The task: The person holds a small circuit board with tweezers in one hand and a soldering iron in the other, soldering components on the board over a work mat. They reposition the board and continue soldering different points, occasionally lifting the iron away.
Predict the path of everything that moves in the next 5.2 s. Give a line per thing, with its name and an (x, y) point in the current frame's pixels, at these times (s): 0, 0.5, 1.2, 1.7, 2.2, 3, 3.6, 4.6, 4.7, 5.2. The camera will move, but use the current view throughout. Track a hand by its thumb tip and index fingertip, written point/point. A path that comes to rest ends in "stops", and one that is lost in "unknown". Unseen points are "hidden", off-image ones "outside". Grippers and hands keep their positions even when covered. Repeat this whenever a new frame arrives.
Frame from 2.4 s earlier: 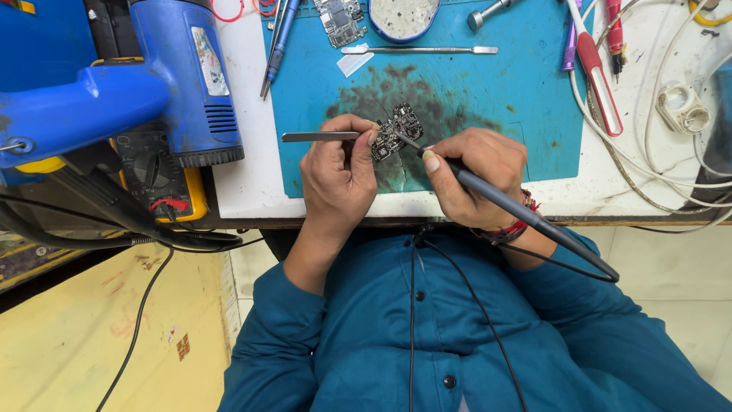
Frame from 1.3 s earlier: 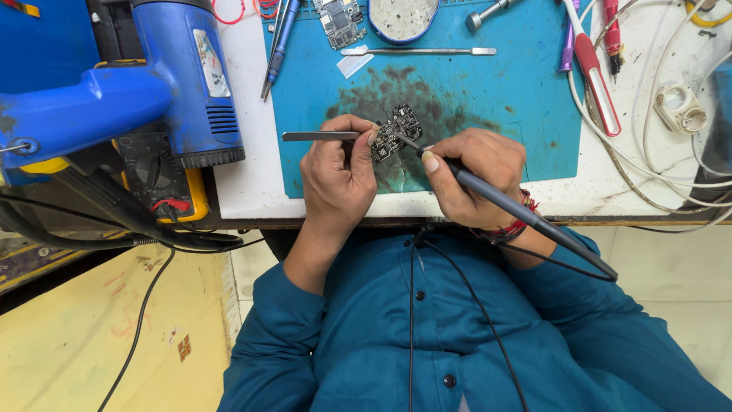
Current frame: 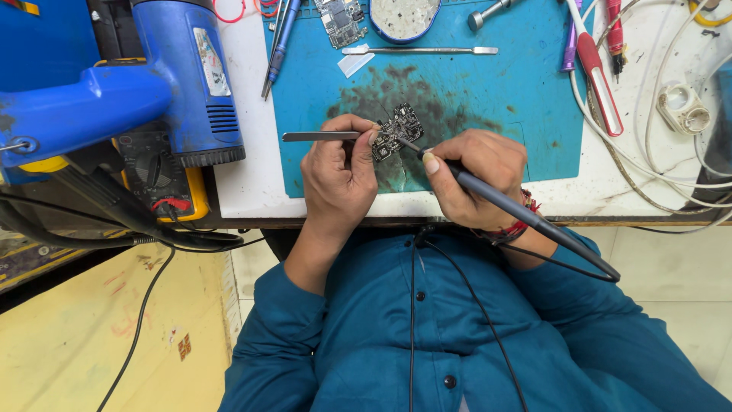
grey soldering iron: (502, 200) (502, 200) (502, 198) (500, 198) (502, 198) (453, 170) (489, 203) stops
right hand: (427, 154)/(438, 158) (427, 153)/(437, 158) (429, 153)/(437, 157) (427, 152)/(435, 154) (427, 151)/(435, 149) (410, 149)/(434, 112) (428, 160)/(436, 158) stops

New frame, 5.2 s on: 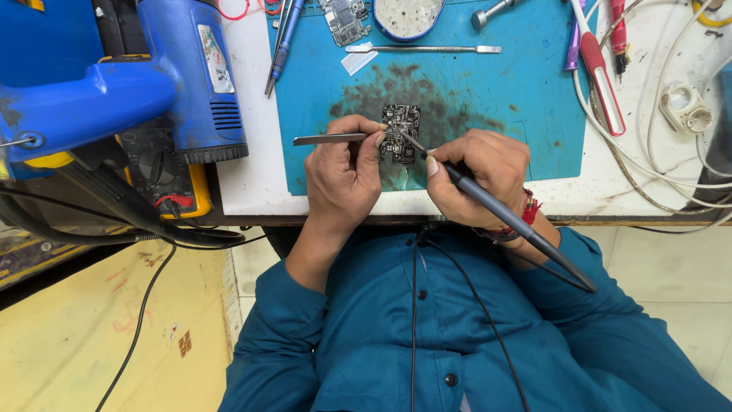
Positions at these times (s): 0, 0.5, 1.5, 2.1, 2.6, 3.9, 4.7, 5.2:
grey soldering iron: (489, 201) (490, 201) (489, 198) (513, 195) (504, 197) stops

